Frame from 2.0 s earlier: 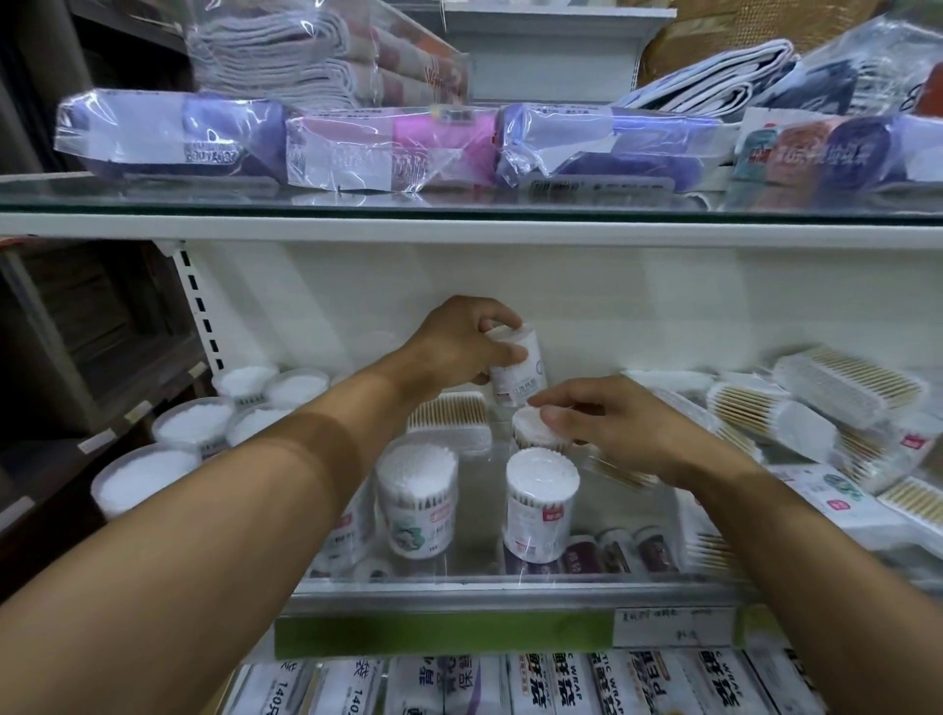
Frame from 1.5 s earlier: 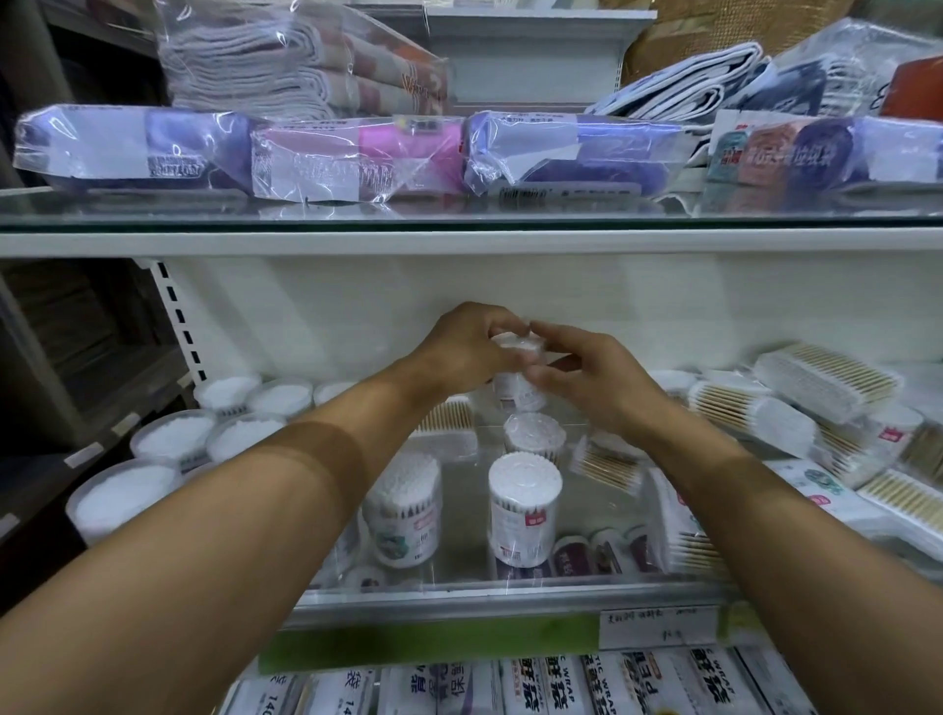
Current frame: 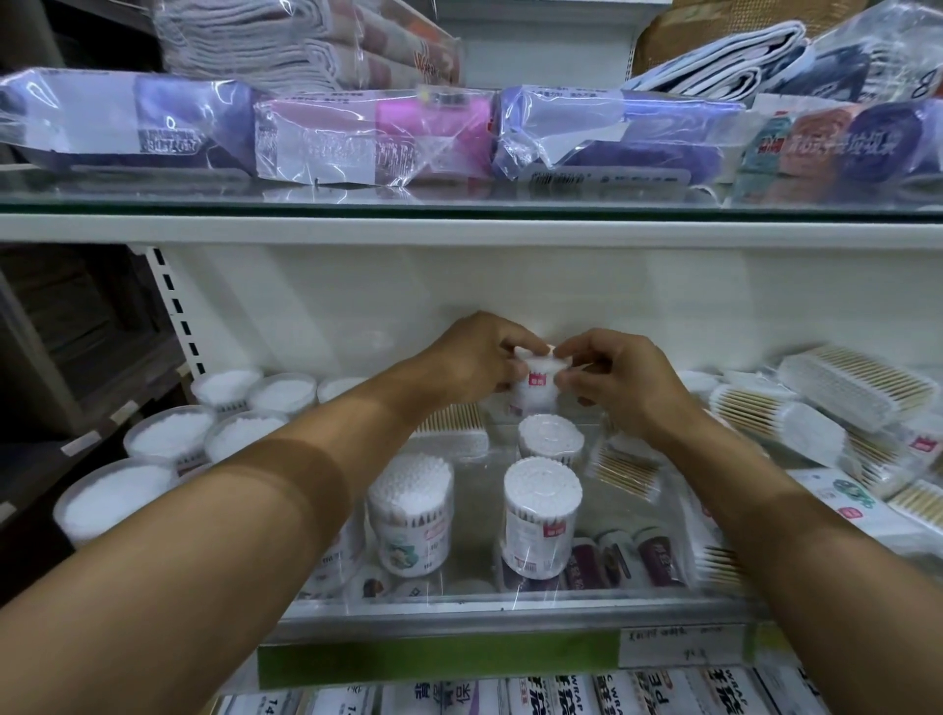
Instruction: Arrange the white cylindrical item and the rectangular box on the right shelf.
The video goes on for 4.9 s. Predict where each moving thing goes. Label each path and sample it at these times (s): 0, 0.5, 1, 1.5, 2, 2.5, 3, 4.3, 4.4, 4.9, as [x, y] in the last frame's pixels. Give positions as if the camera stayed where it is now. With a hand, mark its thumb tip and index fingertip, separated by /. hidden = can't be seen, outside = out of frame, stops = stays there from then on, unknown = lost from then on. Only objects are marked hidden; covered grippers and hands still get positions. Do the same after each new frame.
white cylindrical cotton swab tub: [539, 380] [540, 403] stops
rectangular cotton swab pack: [451, 429] [451, 429] [451, 429] [451, 429] [477, 437] [479, 403] [698, 345] [866, 403] [863, 402] [834, 397]
left hand: [519, 374]/[541, 354] [524, 396]/[541, 386] [519, 402]/[533, 390] [457, 456]/[454, 417] [444, 456]/[460, 405] [464, 415]/[475, 366] [651, 357]/[649, 288] [844, 421]/[827, 332] [829, 444]/[818, 347] [774, 438]/[810, 359]
right hand: [559, 377]/[556, 357] [583, 403]/[578, 390] [569, 453]/[568, 448] [741, 381]/[720, 373] [780, 414]/[760, 404] [780, 418]/[754, 403] outside/[924, 333] [913, 434]/[930, 416] [909, 437]/[928, 429] [918, 449]/[928, 425]

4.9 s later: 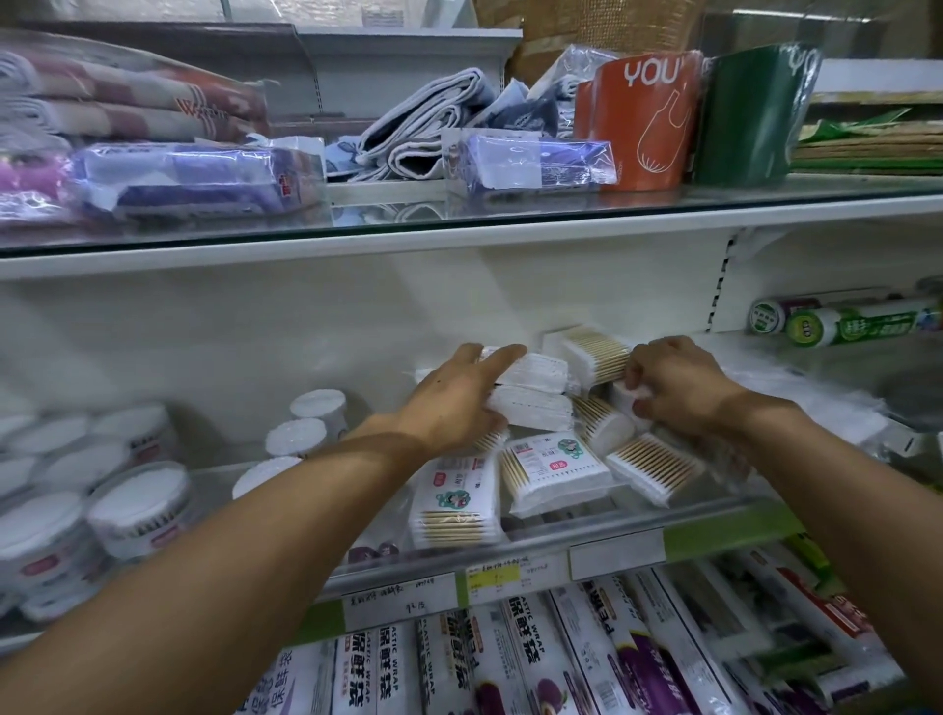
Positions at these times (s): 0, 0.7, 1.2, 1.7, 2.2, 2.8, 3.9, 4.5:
white cylindrical cotton swab tub: [631, 398] [666, 306] [504, 342] [386, 398] [363, 406] [364, 484] [350, 504] [350, 504]
rectangular cotton swab pack: [526, 370] [551, 377] [551, 377] [551, 377] [551, 377] [551, 377] [551, 377] [562, 354]
left hand: [500, 411]/[524, 341] [525, 418]/[535, 332] [448, 347]/[454, 288] [364, 371]/[389, 340] [325, 391]/[349, 364] [313, 442]/[341, 400] [366, 418]/[386, 384] [461, 375]/[476, 338]
right hand: [633, 405]/[632, 384] [646, 308]/[665, 257] [508, 330]/[550, 249] [398, 384]/[419, 300] [395, 378]/[387, 337] [355, 489]/[344, 408] [562, 340]/[558, 311] [574, 375]/[573, 345]

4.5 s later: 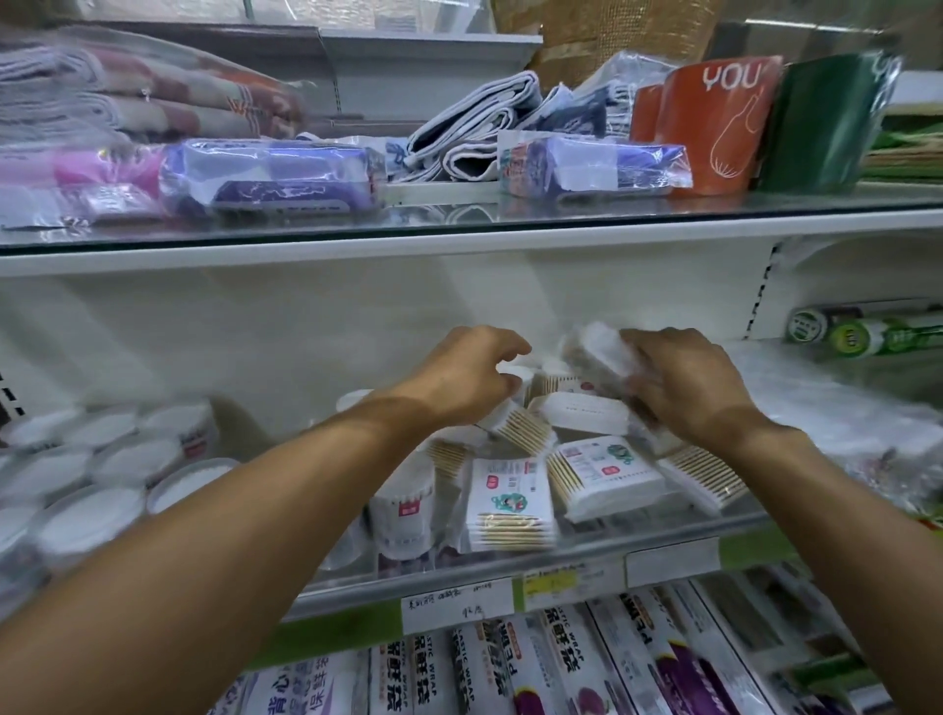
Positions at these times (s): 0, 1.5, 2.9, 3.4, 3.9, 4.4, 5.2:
white cylindrical cotton swab tub: hidden [637, 357] [380, 355] [390, 369] [394, 364] [389, 358] [421, 396]
rectangular cotton swab pack: [614, 358] [694, 303] [650, 383] stops
small cotton swab packet: [448, 460] [448, 460] [448, 460] [448, 460] [444, 448] [455, 375] [489, 432]
rectangular cotton swab pack: [581, 410] [581, 410] [581, 410] [581, 410] [581, 410] [581, 410] [568, 376]
left hand: [514, 378]/[527, 341] [651, 352]/[625, 332] [378, 334]/[394, 307] [392, 353]/[407, 322] [401, 332]/[404, 320] [401, 312]/[391, 326] [418, 390]/[446, 358]
right hand: [624, 379]/[622, 350] [709, 319]/[721, 281] [441, 430]/[403, 413] [504, 427]/[475, 401] [429, 481]/[424, 432] [441, 394]/[459, 336] [576, 401]/[580, 357]

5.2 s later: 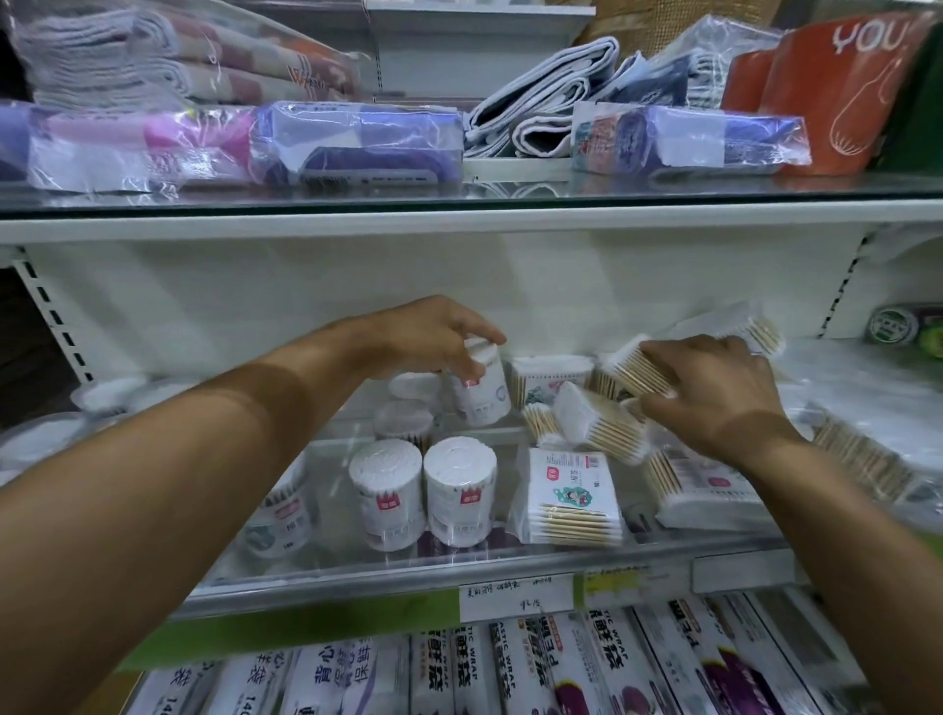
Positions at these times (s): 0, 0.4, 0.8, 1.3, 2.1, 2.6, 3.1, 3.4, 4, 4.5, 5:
white cylindrical cotton swab tub: [477, 382] [479, 416] [486, 421] [478, 426] [471, 421] stops
white cylindrical cotton swab tub: [767, 436] [767, 436] [767, 436] [767, 436] [767, 436] [767, 436] [789, 416] [803, 403] [709, 343] [637, 346] [566, 343]
rectangular cotton swab pack: [641, 369] [698, 331] [711, 338] [730, 335] [870, 308] [868, 342] [855, 350] [848, 343] [763, 380] [688, 374] [742, 411]
left hand: [477, 375]/[505, 343] [481, 422]/[514, 401] [484, 431]/[518, 407] [476, 433]/[506, 408] [669, 407]/[678, 361] [774, 443]/[828, 413] [781, 433]/[811, 414] [815, 427]/[806, 360] [723, 309]/[698, 297] [639, 319]/[635, 312] [566, 316]/[556, 302]
right hand: [640, 395]/[645, 350] [689, 352]/[712, 308] [697, 361]/[720, 318] [714, 354]/[741, 312] [853, 322]/[883, 287] [869, 359]/[905, 317] [862, 363]/[890, 321] [856, 359]/[886, 316] [748, 392]/[779, 336] [698, 391]/[692, 329] [629, 361]/[622, 314]

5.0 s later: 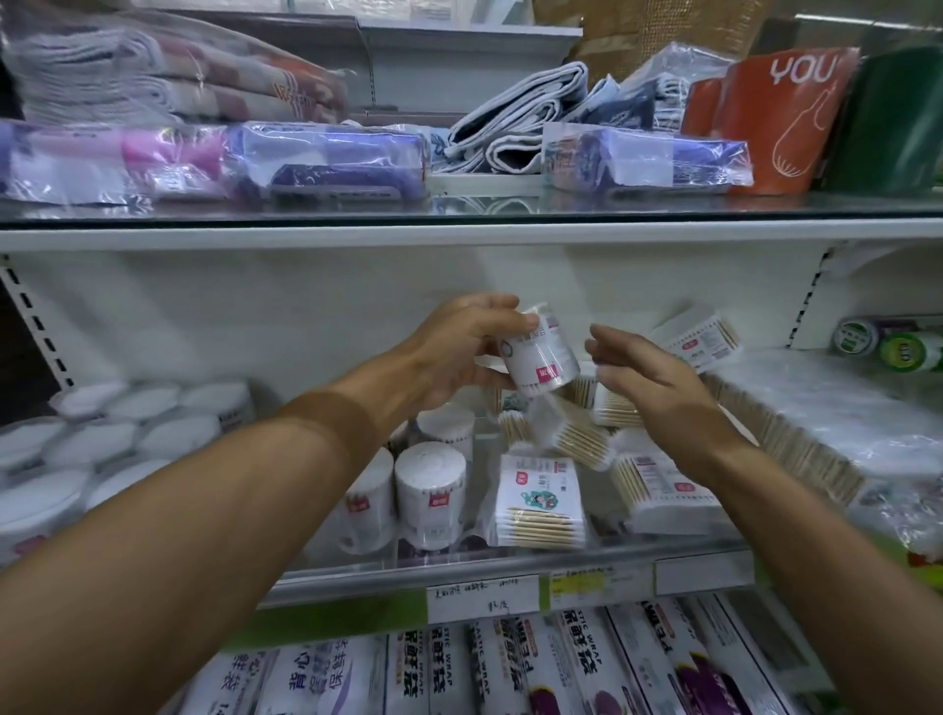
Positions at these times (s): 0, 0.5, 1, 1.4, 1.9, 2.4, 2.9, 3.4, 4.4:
white cylindrical cotton swab tub: [536, 351] [509, 337] [485, 322] [471, 350] [453, 386] [438, 390] [422, 394] stops
left hand: [534, 325]/[528, 312] [480, 322]/[486, 315] [444, 329]/[454, 323] [411, 328]/[415, 316] [401, 382]/[414, 359] [407, 397]/[407, 409] [394, 396]/[388, 414] [400, 392]/[401, 389] [500, 385]/[502, 350]
right hand: [594, 368]/[589, 324] [532, 356]/[545, 301] [511, 298]/[510, 271] [471, 327]/[467, 307] [448, 392]/[432, 364] [435, 378]/[429, 364] [426, 397]/[432, 402] [419, 350]/[431, 367] [540, 335]/[533, 318]

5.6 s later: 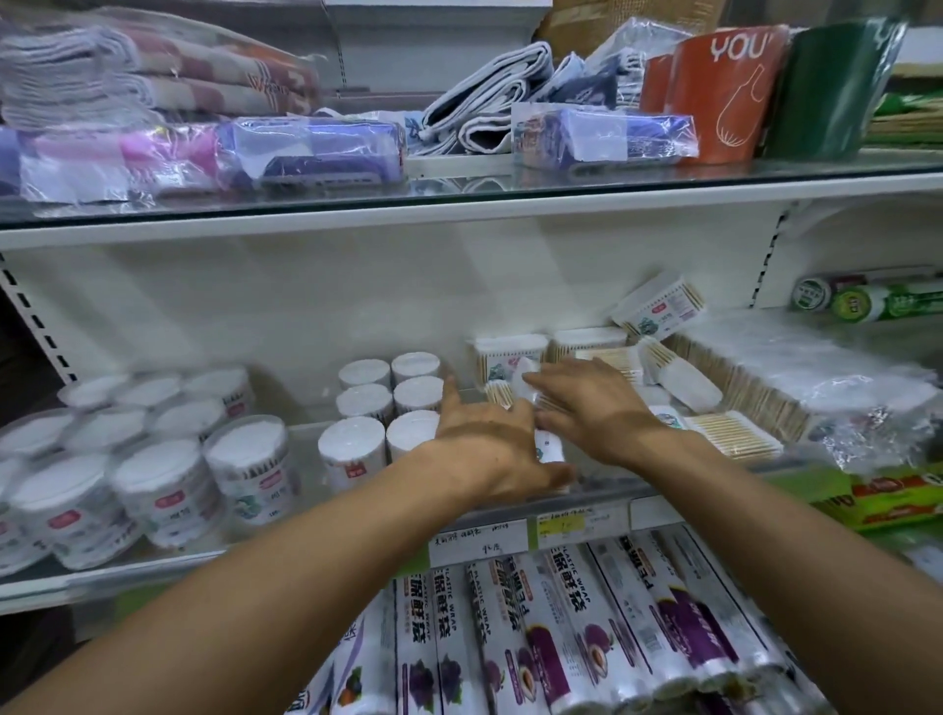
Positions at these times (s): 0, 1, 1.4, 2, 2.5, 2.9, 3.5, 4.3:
rectangular cotton swab pack: [542, 450] [545, 426] [564, 439] [560, 453] [561, 454] [558, 449] [564, 439] [565, 443]
small cotton swab packet: [501, 394] hidden hidden hidden hidden [523, 372] [748, 322] [759, 338]
rectangular cotton swab pack: [532, 383] [574, 368] [573, 368] hidden hidden hidden [586, 366] hidden
left hand: [583, 462]/[528, 405] [523, 454]/[562, 379] [543, 449]/[563, 391] [526, 460]/[552, 409] [530, 457]/[553, 401] [531, 453]/[552, 395] [558, 435]/[560, 400] [553, 438]/[556, 395]
right hand: [530, 411]/[523, 371] [584, 380]/[580, 354] [586, 388]/[581, 356] [546, 398]/[523, 381] [526, 404]/[498, 406] [519, 377]/[513, 353] [753, 312]/[755, 306] [536, 385]/[548, 340]

